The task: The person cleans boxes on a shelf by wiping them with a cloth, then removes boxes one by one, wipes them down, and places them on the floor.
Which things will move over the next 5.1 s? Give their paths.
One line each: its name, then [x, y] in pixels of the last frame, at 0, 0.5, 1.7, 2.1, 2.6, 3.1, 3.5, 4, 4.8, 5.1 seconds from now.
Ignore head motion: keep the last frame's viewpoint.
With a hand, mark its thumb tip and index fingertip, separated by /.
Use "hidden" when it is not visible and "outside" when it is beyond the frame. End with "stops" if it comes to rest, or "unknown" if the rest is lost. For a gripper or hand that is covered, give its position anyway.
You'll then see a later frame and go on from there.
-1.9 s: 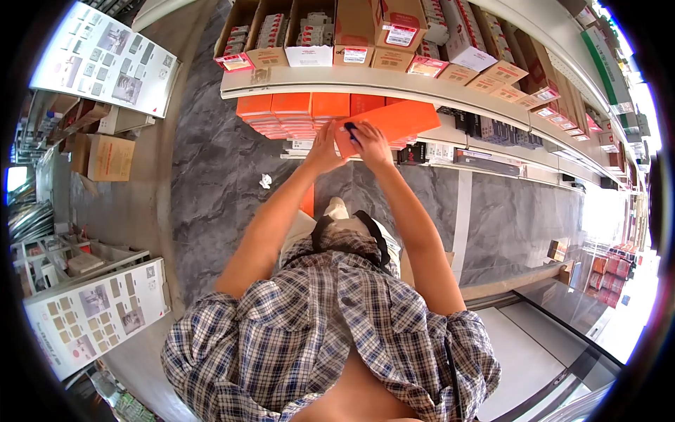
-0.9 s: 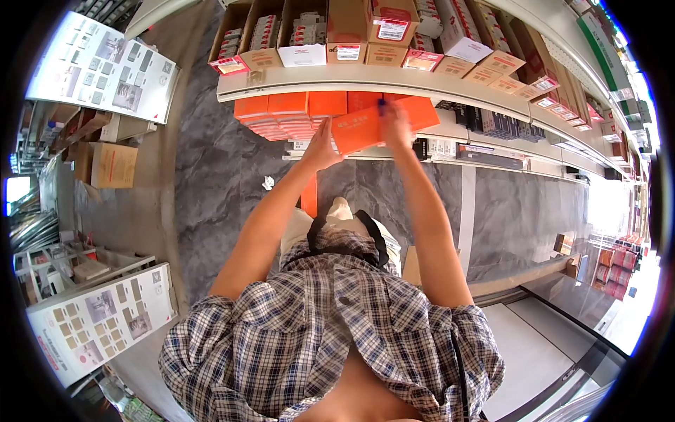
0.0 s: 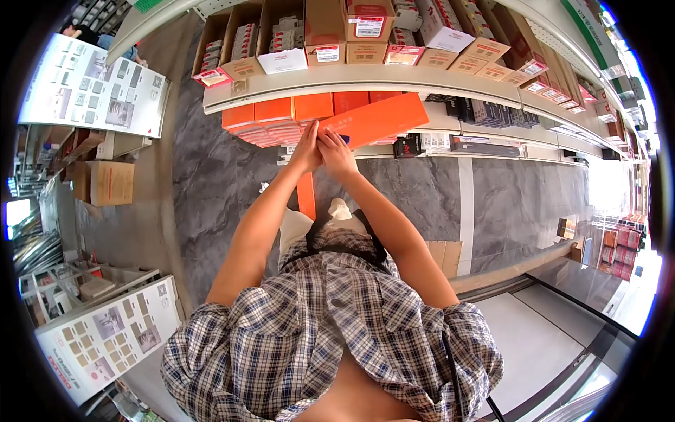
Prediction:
blue cloth: [344, 138] [421, 108] [390, 159] [389, 178] [362, 215] [363, 219] [373, 165] [317, 166] [401, 129] [354, 181]
long orange box: [372, 121] [370, 124] [383, 132] [381, 161] [371, 195] [370, 203] [368, 142] [364, 126] [348, 143] [364, 137]
left hand: [329, 157]/[314, 120] [333, 156]/[317, 117] [351, 172]/[353, 139] [356, 203]/[370, 198] [339, 229]/[327, 204] [331, 233]/[323, 213] [344, 181]/[330, 167] [326, 169]/[303, 147] [307, 157]/[304, 153] [318, 142]/[320, 144]
right hand: [329, 152]/[324, 139] [417, 119]/[419, 109] [397, 129]/[386, 141] [396, 149]/[380, 156] [377, 191]/[365, 188] [384, 196]/[362, 188] [380, 140]/[372, 140] [327, 173]/[323, 164] [403, 126]/[406, 116] [359, 179]/[355, 152]

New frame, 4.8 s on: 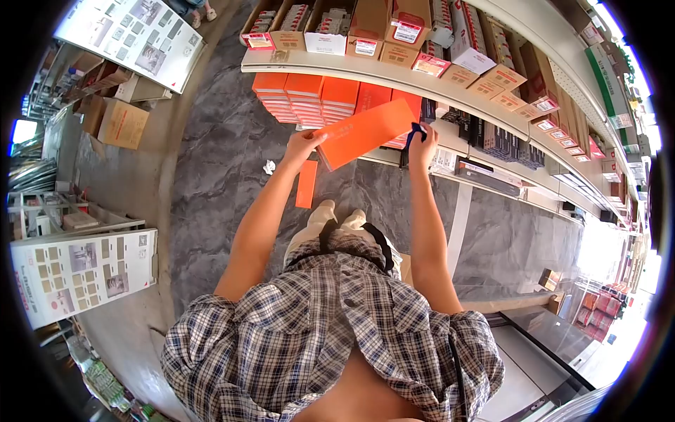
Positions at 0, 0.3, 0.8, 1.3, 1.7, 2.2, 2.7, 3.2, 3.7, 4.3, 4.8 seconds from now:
blue cloth: [416, 133] [362, 168] [348, 162] [335, 155] [409, 111] [391, 144] [409, 154] [442, 149] [420, 127] [442, 135] [391, 131]
long orange box: [365, 133] [381, 131] [383, 124] [378, 120] [366, 126] [365, 110] [394, 122] [400, 115] [403, 119] [407, 116] [371, 117]
left hand: [325, 136]/[322, 133] [338, 125]/[339, 128] [339, 159]/[341, 136] [333, 155]/[333, 135] [331, 159]/[328, 140] [335, 136]/[327, 113] [386, 144]/[398, 116] [396, 135]/[390, 105] [399, 132]/[399, 111] [399, 130]/[400, 103] [350, 138]/[362, 120]
right hand: [419, 131]/[423, 123] [368, 167]/[370, 142] [358, 145]/[352, 134] [339, 145]/[338, 138] [411, 100]/[414, 98] [404, 126]/[409, 120] [404, 151]/[409, 121] [430, 137]/[449, 130] [422, 136]/[422, 120] [441, 135]/[450, 122] [389, 132]/[394, 104]

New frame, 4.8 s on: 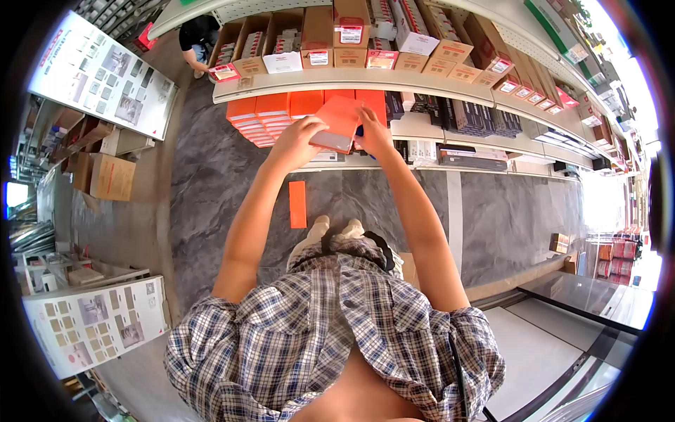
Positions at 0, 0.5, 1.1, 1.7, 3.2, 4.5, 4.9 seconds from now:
blue cloth: [360, 133] [367, 131] [404, 144] [403, 138] [409, 115] [386, 221] [360, 251]
long orange box: [336, 123] [343, 122] [360, 124] [383, 116] [391, 114] [358, 170] [344, 213]
left hand: [320, 148]/[326, 128] [292, 133]/[291, 107] [337, 128]/[341, 113] [383, 143]/[384, 113] [387, 131]/[386, 108] [348, 182]/[341, 172] [327, 228]/[324, 211]
right hand: [358, 135]/[357, 107] [364, 134]/[364, 117] [402, 147]/[405, 113] [408, 136]/[404, 115] [412, 120]/[410, 107] [369, 204]/[372, 190] [347, 228]/[352, 221]

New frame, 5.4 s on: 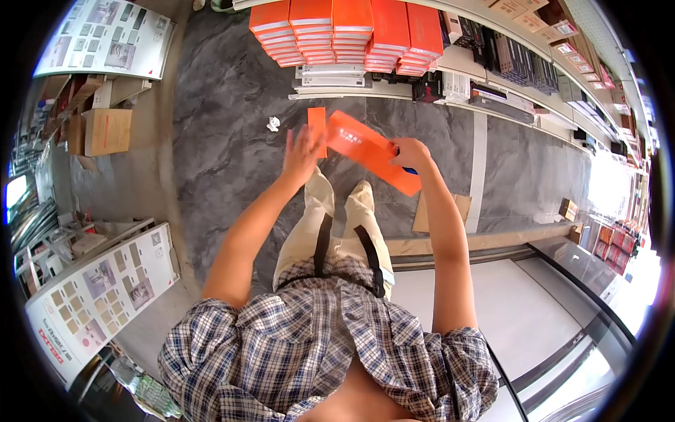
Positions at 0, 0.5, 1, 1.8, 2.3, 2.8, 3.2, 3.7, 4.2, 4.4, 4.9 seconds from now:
blue cloth: [409, 169] [367, 157] [346, 151] [339, 149] [347, 101] [364, 55] [332, 45] [327, 43] [334, 44] [329, 48] [357, 53]
long orange box: [372, 152] [354, 152] [334, 128] [331, 125] [329, 119] stops
long orange box: [310, 11] [310, 11] [310, 11] [310, 11] [310, 11] [310, 11] [307, 14] [307, 14] [307, 15] [307, 15] [339, 18]
left hand: [315, 154]/[324, 131] [344, 175]/[349, 149] [338, 147]/[331, 139] [338, 151]/[333, 146] [314, 93]/[314, 78] [320, 38]/[305, 22] [304, 30]/[284, 19] [305, 28]/[290, 24] [302, 32]/[286, 27] [304, 32]/[286, 27] [335, 46]/[317, 28]
right hand: [391, 162]/[392, 145] [370, 139]/[372, 128] [340, 139]/[342, 135] [340, 134]/[341, 131] [348, 83]/[354, 78] [350, 31]/[369, 27] [321, 18]/[330, 17] [323, 14]/[330, 22] [323, 16]/[334, 17] [318, 21]/[328, 21] [354, 25]/[358, 29]

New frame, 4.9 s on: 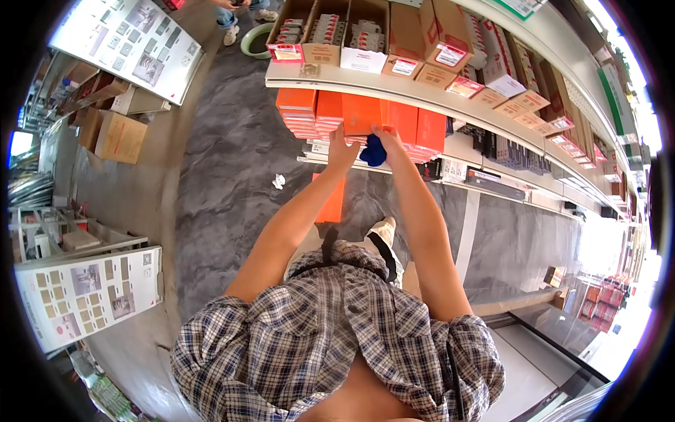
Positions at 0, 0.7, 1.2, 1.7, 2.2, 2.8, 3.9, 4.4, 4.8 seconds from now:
blue cloth: [372, 151] [376, 194] [373, 195] [369, 139] [400, 124] [424, 124] [442, 124] [385, 141] [423, 137]
long orange box: [362, 114] [406, 136] stops
left hand: [355, 143]/[341, 121] [375, 167]/[358, 136] [373, 172]/[352, 138] [367, 170]/[351, 133] [367, 169]/[351, 132] [364, 170]/[349, 130] [360, 166]/[350, 126] stops
right hand: [375, 123]/[377, 126] [379, 164]/[376, 166] [372, 165]/[366, 173] [373, 146]/[373, 135] [400, 131]/[402, 120] [415, 130]/[422, 123] [438, 125]/[445, 115] [390, 151]/[392, 137] [419, 146]/[426, 135]

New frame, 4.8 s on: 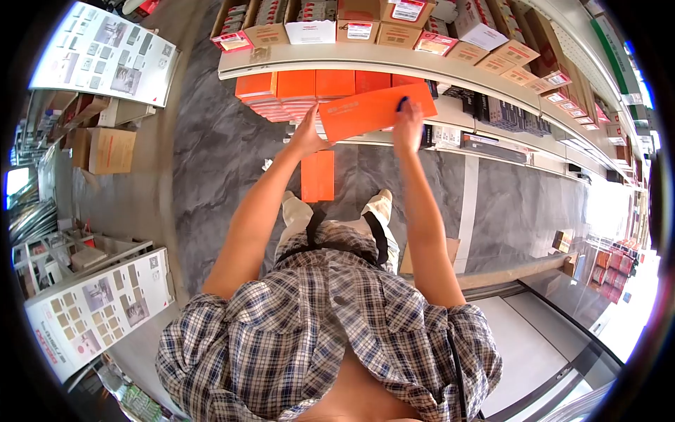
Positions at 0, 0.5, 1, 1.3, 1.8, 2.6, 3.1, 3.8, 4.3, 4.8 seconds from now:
blue cloth: [402, 104] [326, 111] [400, 102] [425, 89] [344, 105] [376, 155] [358, 203] [371, 242] [360, 222] [350, 193]
long orange box: [377, 111] [381, 108] [379, 110] [371, 109] [380, 109] [380, 121] [364, 161] [365, 209] [349, 199] [344, 178]
left hand: [334, 143]/[317, 101] [336, 142]/[319, 103] [336, 144]/[319, 102] [334, 144]/[316, 102] [336, 145]/[319, 104] [337, 141]/[330, 130] [349, 158]/[349, 146] [349, 212]/[346, 203] [339, 209]/[336, 200] [336, 194]/[331, 188]
right hand: [398, 114]/[405, 102] [330, 126]/[327, 111] [396, 111]/[402, 100] [418, 92]/[424, 84] [350, 116]/[349, 102] [378, 132]/[372, 138] [361, 179]/[358, 178] [366, 226]/[367, 219] [356, 207]/[357, 202] [348, 184]/[349, 181]

